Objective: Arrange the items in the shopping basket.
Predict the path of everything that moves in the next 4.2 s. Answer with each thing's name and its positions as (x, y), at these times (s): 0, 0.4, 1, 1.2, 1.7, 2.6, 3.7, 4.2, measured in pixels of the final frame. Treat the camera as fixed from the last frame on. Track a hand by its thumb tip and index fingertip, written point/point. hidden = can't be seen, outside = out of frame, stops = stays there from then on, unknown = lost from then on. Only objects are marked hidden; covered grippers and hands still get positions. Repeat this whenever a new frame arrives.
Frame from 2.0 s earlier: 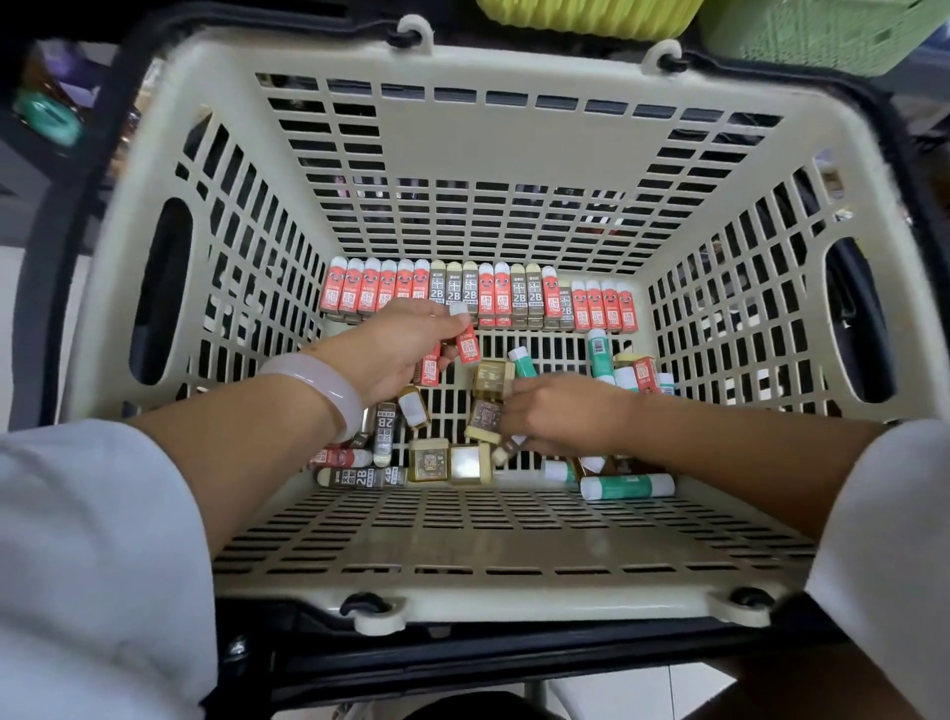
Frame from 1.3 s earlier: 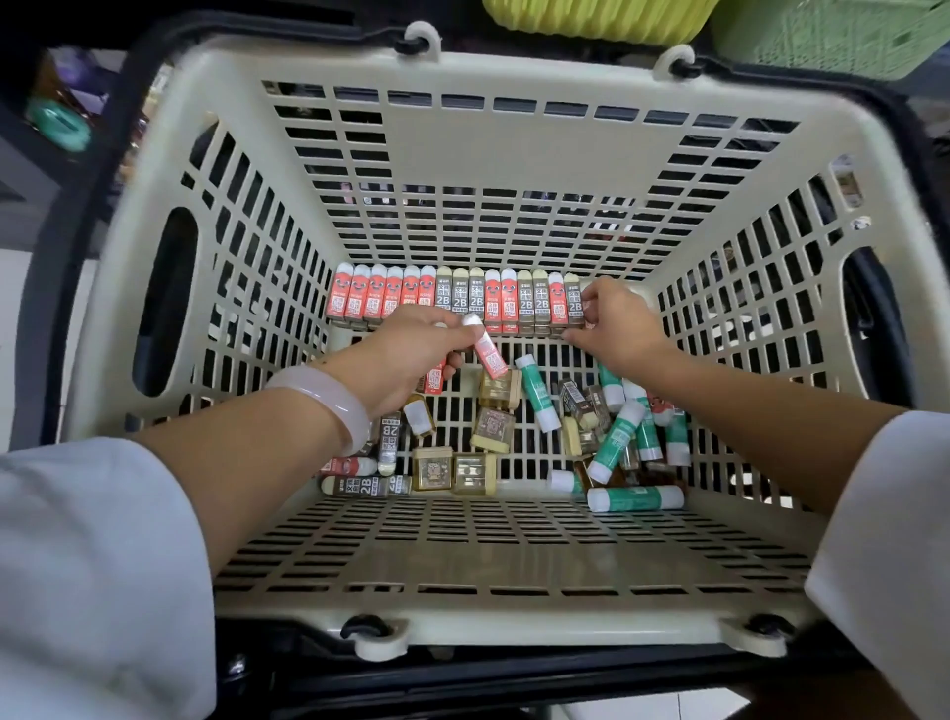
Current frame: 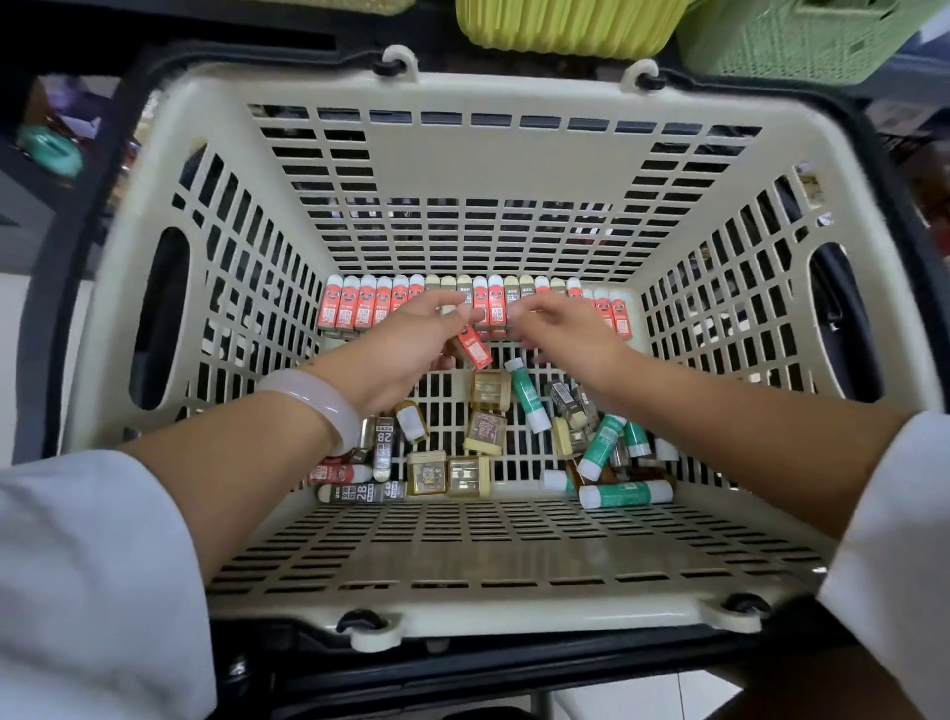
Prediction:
red pencil lead case: (473, 347) (585, 301) stops
bunch of grey 2B lead cases: (383, 448) (383, 448) (383, 448) (383, 448) (382, 443) (379, 391) (383, 280) (361, 271)
left hand: (467, 306)/(471, 294) (451, 312)/(455, 296) (443, 381)/(443, 382) (426, 446)/(431, 429) (342, 454)/(361, 407) (329, 418)/(363, 370) (403, 266)/(407, 275) (369, 271)/(360, 270)
right hand: (509, 308)/(501, 309) (579, 291)/(580, 291) (571, 334)/(564, 336) (500, 440)/(485, 437) (403, 430)/(390, 409) (392, 394)/(406, 394) (366, 310)/(389, 279) (348, 488)/(339, 454)

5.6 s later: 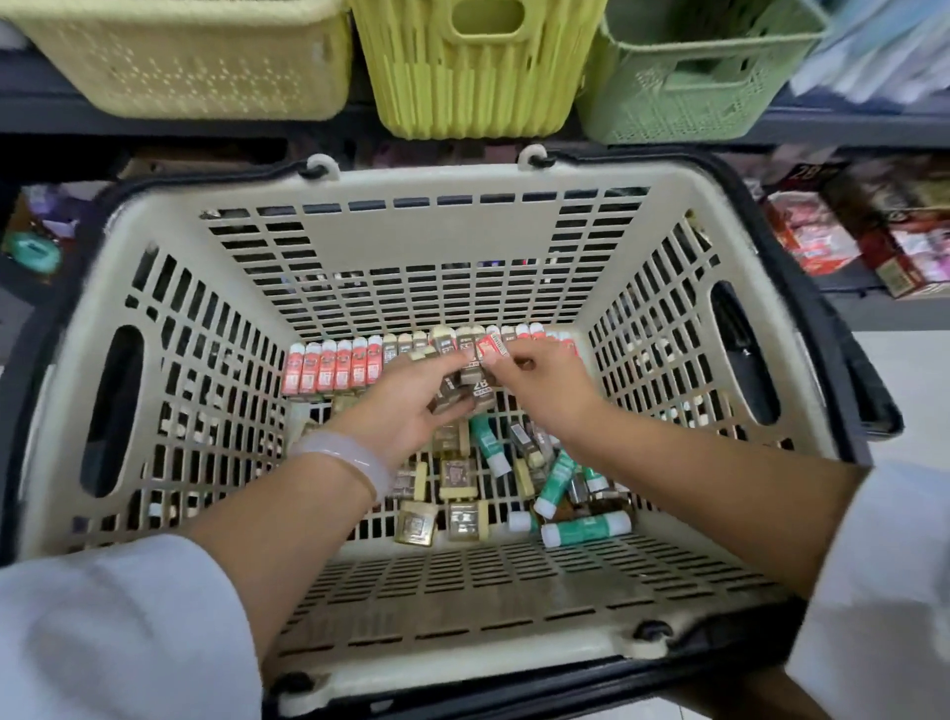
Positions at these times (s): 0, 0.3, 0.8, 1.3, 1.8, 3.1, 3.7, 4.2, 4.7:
bunch of grey 2B lead cases: (457, 374) (449, 365) (460, 364) (454, 371) (436, 368) (305, 383) (297, 380) (310, 413) (324, 395)
red pencil lead case: (490, 349) (569, 325) (556, 341) stops
grey 2B pencil lead case: hidden (461, 358) (471, 356) (472, 371) (573, 343) stops
left hand: (475, 354)/(458, 357) (465, 350)/(425, 344) (477, 354)/(439, 343) (472, 354)/(457, 346) (451, 359)/(425, 346) (312, 372)/(318, 377) (316, 377)/(301, 378) (319, 387)/(316, 379) (335, 367)/(347, 369)
right hand: (487, 346)/(494, 383) (555, 327)/(561, 325) (563, 335)/(561, 338) (472, 344)/(466, 354) (582, 343)/(581, 339) (309, 351)/(318, 349) (299, 360)/(306, 359) (319, 349)/(311, 359) (332, 393)/(328, 393)

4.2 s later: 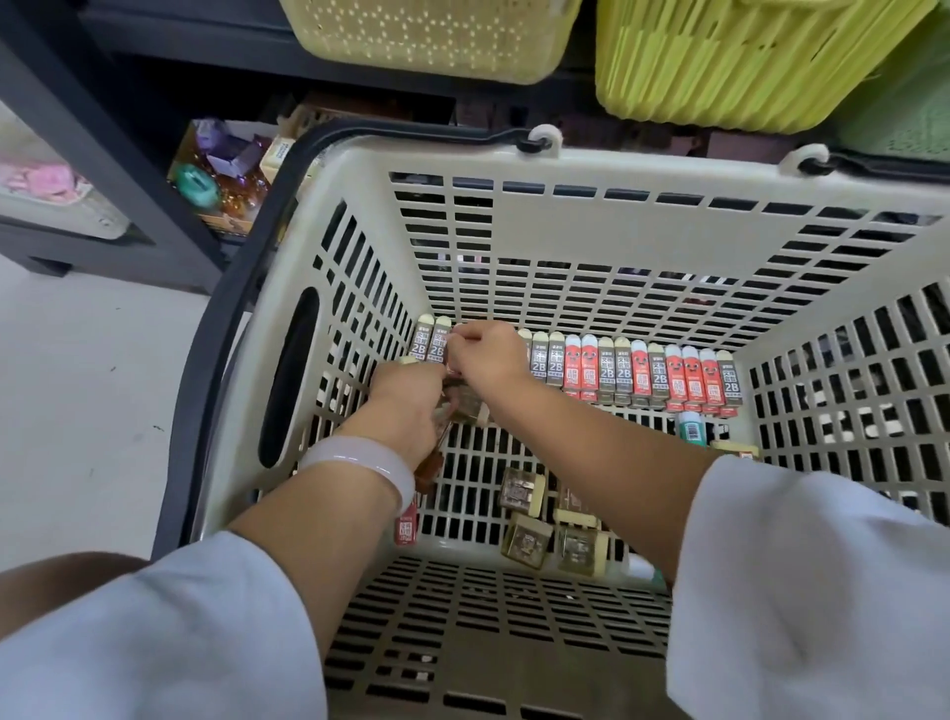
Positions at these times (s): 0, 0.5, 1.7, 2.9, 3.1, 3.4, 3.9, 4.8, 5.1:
bunch of grey 2B lead cases: (444, 404) (463, 388) (475, 358) (451, 346) stops
red pencil lead case: hidden hidden hidden hidden hidden (615, 480) (589, 408) (487, 353) (487, 353)
green glue stick: (633, 477) (633, 477) (633, 477) (633, 477) (555, 432) (546, 431) stops
green glue stick: (704, 543) (704, 543) (704, 543) (704, 543) (578, 566) (494, 574) stops
green glue stick: (692, 429) (692, 429) (692, 429) (692, 429) (632, 440) (614, 440) (647, 455) stops
green glue stick: (742, 530) (742, 530) (742, 530) (742, 530) (606, 528) (570, 528) (570, 528) (570, 528) (577, 565)
green glue stick: hidden hidden hidden hidden (640, 522) (608, 492) stops
left hand: (454, 377)/(451, 367) (478, 360)/(482, 362) (470, 372)/(472, 372) (636, 543)/(650, 533) (628, 506)/(637, 496) (590, 497)/(580, 503) (500, 448)/(491, 461) (614, 465)/(624, 461) (584, 536)/(579, 528)
right hand: (454, 335)/(442, 342) (469, 387)/(466, 387) (480, 339)/(485, 339) (686, 509)/(672, 468) (661, 489)/(631, 461) (604, 481)/(588, 447) (590, 411)/(586, 396) (684, 524)/(665, 509) (684, 594)/(674, 554)

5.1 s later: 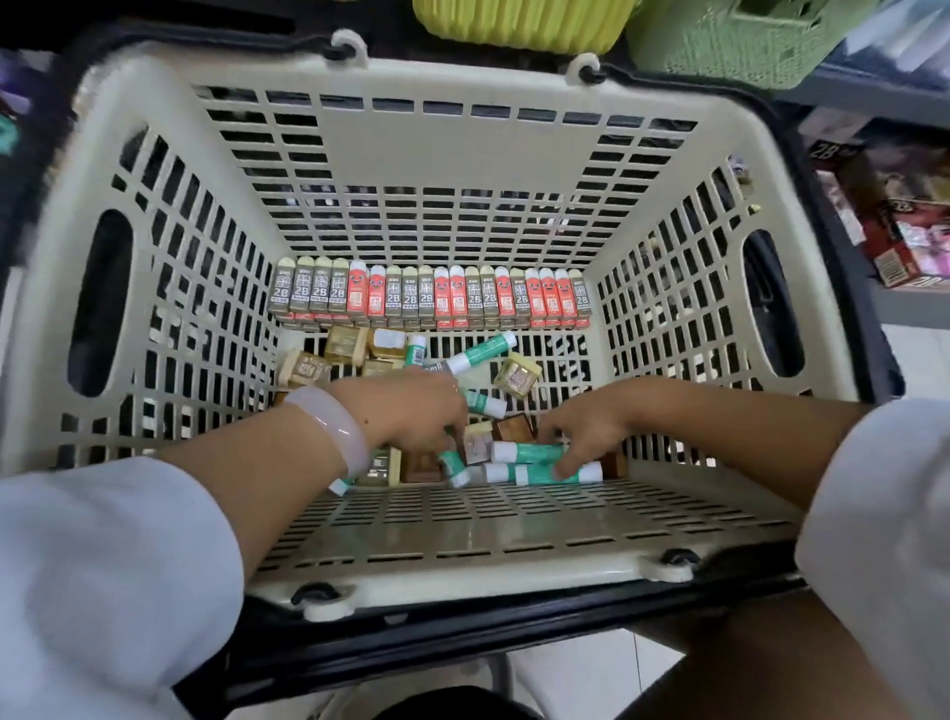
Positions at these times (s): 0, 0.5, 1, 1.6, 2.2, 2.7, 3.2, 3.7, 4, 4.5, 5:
green glue stick: (558, 472) (358, 487) stops
green glue stick: (453, 466) (378, 463) stops
green glue stick: (527, 453) (362, 446) stops
amber box with brown cap: (609, 466) (609, 466) (588, 436) (603, 460) stops
amber box with brown cap: (514, 430) (514, 430) (514, 430) (514, 430) (527, 440) (606, 440) stops
clear box with yellow cap: (478, 442) (478, 442) (478, 442) (489, 443) (500, 387) (492, 376) (495, 384) (499, 387) (518, 378) (597, 423) (598, 421)
clear box with yellow cap: (435, 427) (435, 427) (435, 427) (435, 427) (435, 427) (435, 427) (435, 427) (435, 427) (435, 427) (437, 426) (477, 369)
left hand: (459, 442)/(459, 439) (489, 405)/(497, 403) (462, 459)/(429, 479) (476, 434)/(482, 418) (505, 400)/(490, 378) (496, 387)/(484, 363) (496, 395)/(486, 372) (499, 397)/(491, 375) (517, 396)/(501, 365) (431, 430)/(436, 417) (483, 390)/(462, 370)
right hand: (548, 476)/(545, 450) (528, 427)/(520, 427) (596, 452)/(566, 431) (608, 463)/(578, 442) (538, 464)/(515, 409) (594, 437)/(595, 426) (608, 416)/(589, 418) (589, 449)/(576, 449) (513, 381)/(495, 352) (581, 408)/(567, 407) (501, 383)/(512, 350)

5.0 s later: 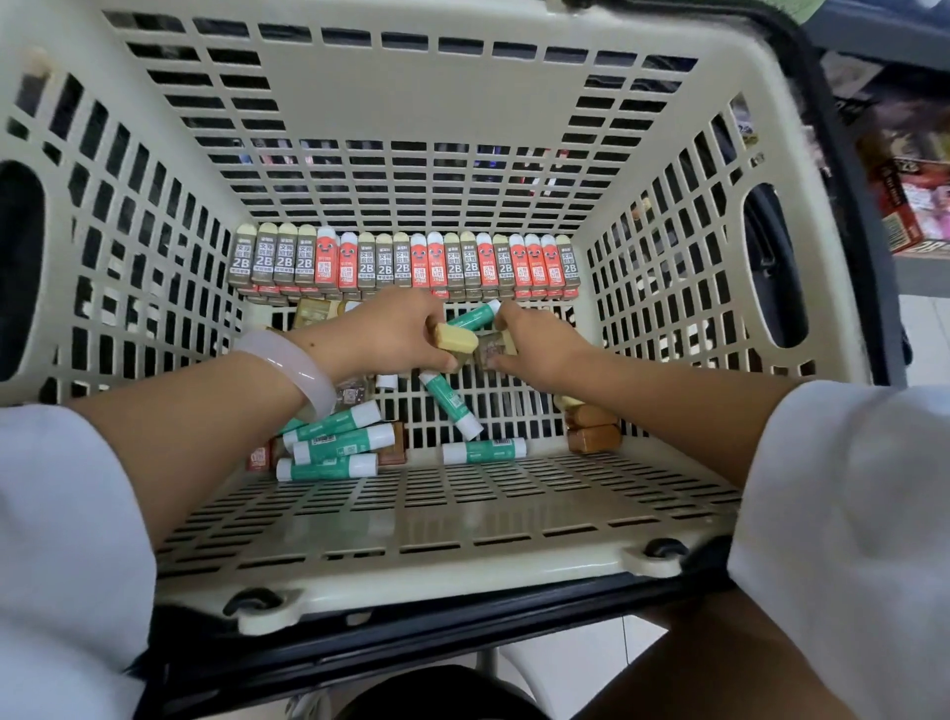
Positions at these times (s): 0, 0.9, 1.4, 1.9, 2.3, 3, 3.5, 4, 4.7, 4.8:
green glue stick: (390, 329) (390, 329) (390, 329) (390, 329) (390, 329) (390, 329) (390, 329) (374, 327) (351, 325) (351, 330)
green glue stick: (475, 316) (511, 411) (511, 411) (511, 411) (511, 411) (511, 411) (511, 411) (511, 411) (454, 342) (435, 349)
green glue stick: (450, 404) (450, 404) (450, 404) (450, 404) (450, 404) (450, 404) (450, 404) (450, 404) (415, 427) (413, 406)
clear box with yellow cap: (496, 349) (586, 373) stops
clear box with yellow cap: (454, 341) (477, 337) (574, 351) (570, 349) (570, 349) (570, 349) (570, 349) hidden hidden hidden
amber box with beige cap: (360, 316) (360, 316) (360, 316) hidden hidden hidden hidden (500, 312) (553, 422) (551, 421)
amber box with beige cap: hidden hidden hidden hidden (364, 334) (490, 304) (544, 438) (548, 445) stops
left hand: (461, 364)/(439, 343) (479, 356)/(463, 331) (460, 334)/(461, 334) (400, 312)/(408, 316) (366, 336)/(395, 307) (405, 342)/(415, 319) (396, 340)/(389, 330) (470, 340)/(470, 314) (440, 387)/(456, 382) (427, 373)/(437, 368)
right hand: (482, 357)/(494, 322) (516, 337)/(500, 305) (568, 351)/(546, 332) (575, 415)/(560, 430) (584, 438)/(569, 452) (487, 313)/(490, 284) (531, 436)/(521, 416) (495, 314)/(499, 300) (535, 415)/(515, 412) (531, 407)/(509, 409)

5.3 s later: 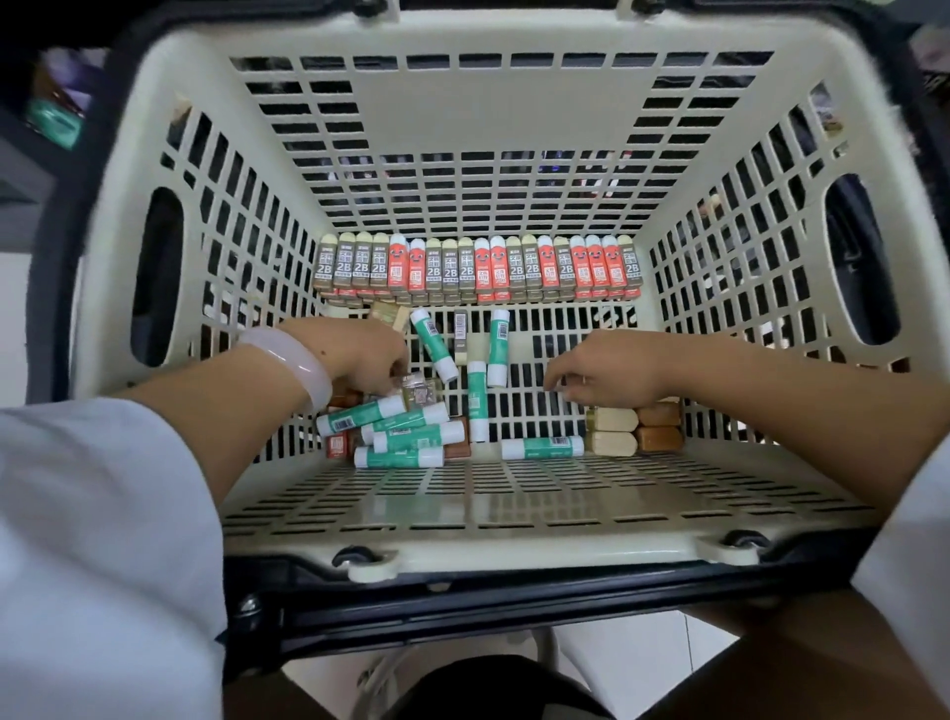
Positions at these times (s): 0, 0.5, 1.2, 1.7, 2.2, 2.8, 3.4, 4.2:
amber box with dark brown cap: hidden (359, 393) (355, 389) (492, 341) (580, 337) (616, 396) stops
amber box with beige cap: (389, 316) (389, 316) (389, 316) (392, 302) (395, 288) (383, 340) (518, 338) (615, 378)
amber box with beige cap: (350, 347) (350, 347) (350, 347) (350, 347) (350, 347) (350, 347) (350, 347) (467, 336)
left hand: (394, 384)/(394, 377) (347, 385)/(376, 357) (343, 384)/(368, 368) (489, 361)/(486, 329) (388, 329)/(414, 297) (373, 346)/(381, 320) (476, 336)/(482, 307) (468, 357)/(479, 299)
right hand: (553, 386)/(537, 383) (551, 385)/(536, 380) (547, 377)/(530, 373) (495, 341)/(478, 286) (572, 337)/(557, 315) (569, 347)/(554, 346) (526, 330)/(513, 316) (509, 340)/(484, 280)

